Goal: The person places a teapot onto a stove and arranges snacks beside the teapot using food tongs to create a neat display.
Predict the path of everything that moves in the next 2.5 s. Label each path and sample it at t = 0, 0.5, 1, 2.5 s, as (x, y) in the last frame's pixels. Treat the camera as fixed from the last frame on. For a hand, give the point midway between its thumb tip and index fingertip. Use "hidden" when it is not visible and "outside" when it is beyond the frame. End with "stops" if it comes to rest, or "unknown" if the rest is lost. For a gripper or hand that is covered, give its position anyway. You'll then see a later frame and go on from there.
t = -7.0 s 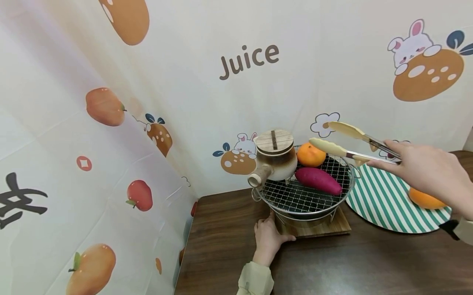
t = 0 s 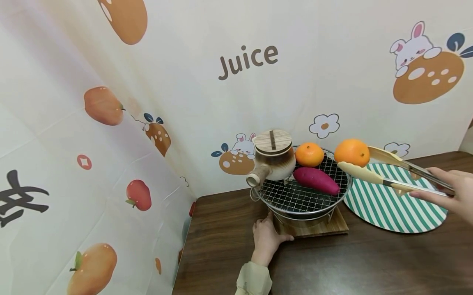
metal food tongs with cream tips: (395, 174) (385, 177) (379, 182) hidden
large orange: (352, 154) (342, 159) (337, 165) hidden
right hand: (419, 179) (411, 186) (408, 190) unknown

